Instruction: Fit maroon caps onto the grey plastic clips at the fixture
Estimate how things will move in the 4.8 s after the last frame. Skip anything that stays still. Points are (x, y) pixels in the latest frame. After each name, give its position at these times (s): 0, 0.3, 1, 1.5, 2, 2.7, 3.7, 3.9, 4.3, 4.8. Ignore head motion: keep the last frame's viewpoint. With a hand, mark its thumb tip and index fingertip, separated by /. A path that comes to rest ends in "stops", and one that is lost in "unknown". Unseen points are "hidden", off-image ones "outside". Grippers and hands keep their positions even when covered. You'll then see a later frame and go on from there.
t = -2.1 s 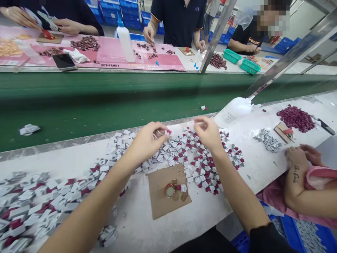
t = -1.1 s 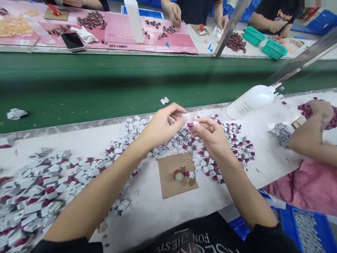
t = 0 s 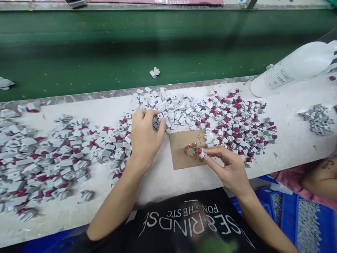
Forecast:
grey clip with maroon cap: (201, 153) (203, 152) (198, 155) (203, 153) (216, 133) (210, 137) (182, 71) (176, 71) (85, 78) (85, 78)
plain grey plastic clip: (160, 117) (157, 115) (175, 134) (181, 137) (201, 130) (203, 136) hidden hidden hidden hidden
grey clip with maroon cap: hidden (257, 78) (257, 78) (257, 78) (257, 78) (257, 78) (211, 71) (208, 70) (215, 126) (218, 164)
left hand: (161, 120)/(161, 115) (161, 117)/(159, 116) (181, 137)/(182, 133) (187, 138)/(182, 134) (210, 135)/(203, 130) (213, 141)/(208, 136) (183, 75)/(179, 72) (178, 80)/(176, 76) (170, 108)/(171, 107) (187, 124)/(188, 122)
right hand: (205, 156)/(203, 154) (206, 155)/(203, 154) (200, 157)/(199, 156) (204, 155)/(204, 154) (217, 136)/(218, 135) (211, 139)/(214, 139) (208, 69)/(209, 70) (206, 73)/(204, 67) (214, 131)/(210, 131) (216, 168)/(214, 160)

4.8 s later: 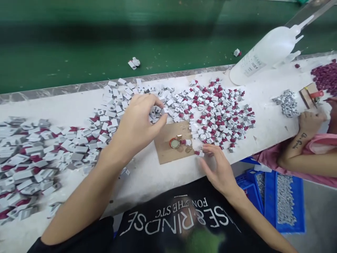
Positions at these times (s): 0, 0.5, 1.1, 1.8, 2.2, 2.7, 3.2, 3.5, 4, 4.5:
grey clip with maroon cap: (200, 153) (198, 168) (191, 180) (171, 167) (185, 163) (189, 150) (140, 72) (154, 56) (120, 55) (36, 52)
plain grey plastic clip: (163, 111) (167, 130) (164, 149) (165, 146) (180, 134) (181, 134) hidden hidden hidden hidden
grey clip with maroon cap: (237, 53) (237, 53) (237, 53) (237, 53) (237, 53) (237, 53) (186, 58) (185, 54) (203, 122) (206, 150)
left hand: (166, 115)/(166, 114) (166, 134)/(167, 131) (163, 153)/(163, 149) (170, 150)/(169, 146) (183, 139)/(182, 133) (186, 137)/(187, 132) (148, 82)/(146, 80) (157, 67)/(154, 63) (162, 79)/(165, 68) (173, 96)/(171, 89)
right hand: (201, 158)/(199, 150) (202, 166)/(199, 166) (200, 166)/(197, 167) (186, 148)/(183, 148) (193, 138)/(194, 136) (188, 138)/(190, 135) (186, 65)/(184, 57) (178, 59)/(178, 55) (200, 122)/(199, 119) (208, 154)/(207, 149)

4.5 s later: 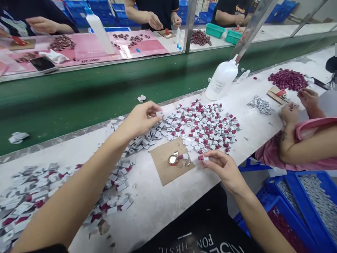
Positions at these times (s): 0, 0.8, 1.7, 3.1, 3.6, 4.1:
grey clip with maroon cap: (204, 160) (177, 157) (176, 150) (169, 138) (150, 100) hidden
plain grey plastic clip: (159, 113) (160, 173) (168, 153) (168, 142) hidden hidden
grey clip with maroon cap: hidden (197, 85) (197, 85) (197, 85) (169, 91) (174, 107)
left hand: (163, 119)/(161, 114) (157, 176)/(161, 171) (174, 154)/(171, 152) (175, 144)/(175, 142) (149, 105)/(147, 102) (149, 113)/(149, 108)
right hand: (203, 160)/(203, 157) (183, 162)/(178, 158) (182, 151)/(181, 147) (173, 144)/(174, 143) (170, 93)/(168, 87) (172, 108)/(173, 110)

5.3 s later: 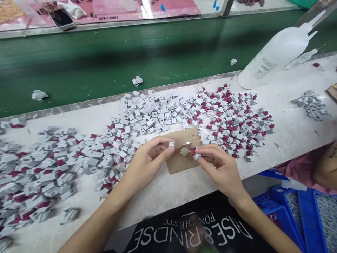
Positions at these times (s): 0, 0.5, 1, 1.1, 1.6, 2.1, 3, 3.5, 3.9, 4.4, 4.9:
grey clip with maroon cap: (195, 153) (191, 154) (211, 137) (213, 136) (208, 141) (178, 85) (166, 72) (34, 88) stops
plain grey plastic clip: (172, 144) (177, 144) (194, 133) (196, 133) (196, 139) hidden hidden hidden hidden hidden hidden
grey clip with maroon cap: (233, 62) (233, 62) (233, 62) (233, 62) (233, 62) (233, 62) (192, 67) (219, 152) (216, 158) (211, 156) (193, 158)
plain grey plastic clip: hidden hidden hidden hidden hidden hidden hidden hidden hidden (161, 134) (167, 150)
left hand: (176, 147)/(177, 144) (181, 148)/(181, 144) (200, 139)/(199, 134) (201, 138)/(201, 134) (202, 143)/(204, 138) (177, 93)/(177, 90) (169, 81)/(165, 72) (155, 140)/(156, 129) (156, 129)/(158, 124) (161, 137)/(162, 135) (166, 153)/(171, 148)
right hand: (198, 157)/(194, 153) (194, 155)/(189, 153) (208, 138)/(206, 134) (209, 138)/(206, 134) (203, 142)/(201, 138) (206, 113)/(204, 102) (191, 74)/(186, 71) (215, 154)/(215, 147) (213, 157)/(211, 150) (209, 157)/(209, 153) (198, 155)/(194, 156)

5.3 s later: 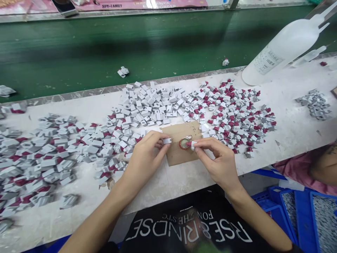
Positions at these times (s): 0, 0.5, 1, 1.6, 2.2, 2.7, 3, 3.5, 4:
grey clip with maroon cap: (192, 145) (211, 131) (218, 128) (198, 77) (176, 56) (156, 57) stops
plain grey plastic clip: (167, 141) (191, 126) (201, 126) hidden hidden hidden hidden hidden hidden
grey clip with maroon cap: (225, 63) (225, 63) (225, 63) (225, 63) (191, 59) (200, 73) (213, 136) (216, 150) (212, 152)
cardboard fixture with bottle cap: (183, 143) (183, 143) (183, 143) (183, 143) (183, 143) (183, 143) (183, 143) (183, 143) (189, 151)
left hand: (166, 143)/(170, 141) (194, 131)/(193, 126) (207, 130)/(205, 126) (189, 96)/(190, 93) (174, 70)/(171, 69) (167, 82)/(166, 72) (159, 124)/(163, 118) (167, 126)/(170, 126) (166, 137)/(167, 133)
right hand: (196, 146)/(192, 148) (209, 132)/(209, 129) (211, 130)/(211, 127) (215, 113)/(213, 105) (187, 68)/(186, 64) (197, 83)/(195, 78) (211, 141)/(208, 136) (213, 155)/(214, 149) (213, 154)/(212, 149)

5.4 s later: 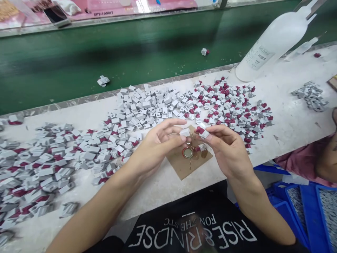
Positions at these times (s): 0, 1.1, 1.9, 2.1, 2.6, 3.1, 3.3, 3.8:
grey clip with maroon cap: (202, 132) (213, 116) (151, 61) (157, 58) (144, 64) stops
plain grey plastic clip: (185, 132) (191, 126) hidden hidden hidden hidden hidden hidden
grey clip with maroon cap: (205, 51) (205, 51) (168, 52) (180, 49) (218, 118) (218, 138) (211, 146) (196, 155)
plain grey plastic clip: hidden hidden hidden hidden hidden (172, 100) (175, 131) (173, 147)
left hand: (189, 137)/(188, 126) (200, 134)/(196, 127) (158, 75)/(155, 70) (163, 72)/(161, 69) (165, 92)/(163, 90) (175, 104)/(170, 99) (181, 132)/(174, 130) (178, 149)/(176, 146)
right hand: (204, 134)/(207, 131) (197, 130)/(198, 127) (162, 53)/(165, 50) (172, 54)/(175, 53) (217, 122)/(213, 116) (216, 141)/(214, 135) (213, 149)/(210, 143) (199, 158)/(196, 157)

